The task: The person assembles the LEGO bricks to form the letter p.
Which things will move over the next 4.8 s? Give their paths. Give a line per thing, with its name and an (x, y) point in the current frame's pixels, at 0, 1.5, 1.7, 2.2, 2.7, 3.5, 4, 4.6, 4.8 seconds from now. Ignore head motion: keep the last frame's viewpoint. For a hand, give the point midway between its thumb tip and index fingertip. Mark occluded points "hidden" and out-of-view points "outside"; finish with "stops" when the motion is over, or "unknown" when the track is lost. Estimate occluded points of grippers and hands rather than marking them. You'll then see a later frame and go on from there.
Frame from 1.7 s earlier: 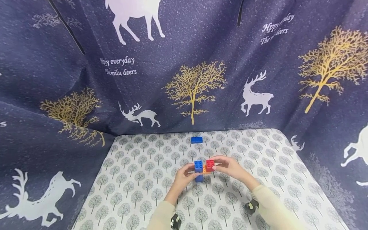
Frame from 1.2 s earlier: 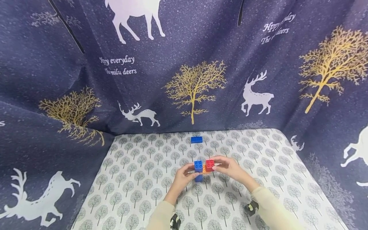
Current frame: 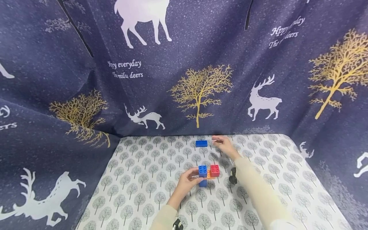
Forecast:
long blue LEGO brick: (201, 144) (203, 146) (205, 146) (207, 147) (208, 144) (209, 145) (208, 156) (208, 166) (208, 167)
right hand: (212, 141) (206, 149) (208, 150) (210, 150) (211, 146) (212, 145) (212, 157) (212, 166) (211, 167)

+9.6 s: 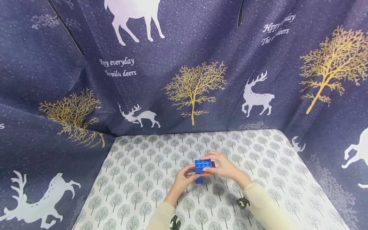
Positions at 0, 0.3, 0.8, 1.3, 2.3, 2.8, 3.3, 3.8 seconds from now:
long blue LEGO brick: (203, 164) (203, 164) (203, 164) (203, 163) (204, 158) (201, 152) (198, 152) (196, 153)
blue, orange and red LEGO assembly: (201, 174) (201, 173) (202, 174) (202, 173) (203, 171) (201, 168) (199, 168) (197, 167)
left hand: (198, 171) (198, 171) (198, 171) (198, 172) (196, 168) (193, 164) stops
right hand: (201, 166) (201, 166) (202, 165) (208, 164) (214, 163) (211, 157) (208, 158) (206, 159)

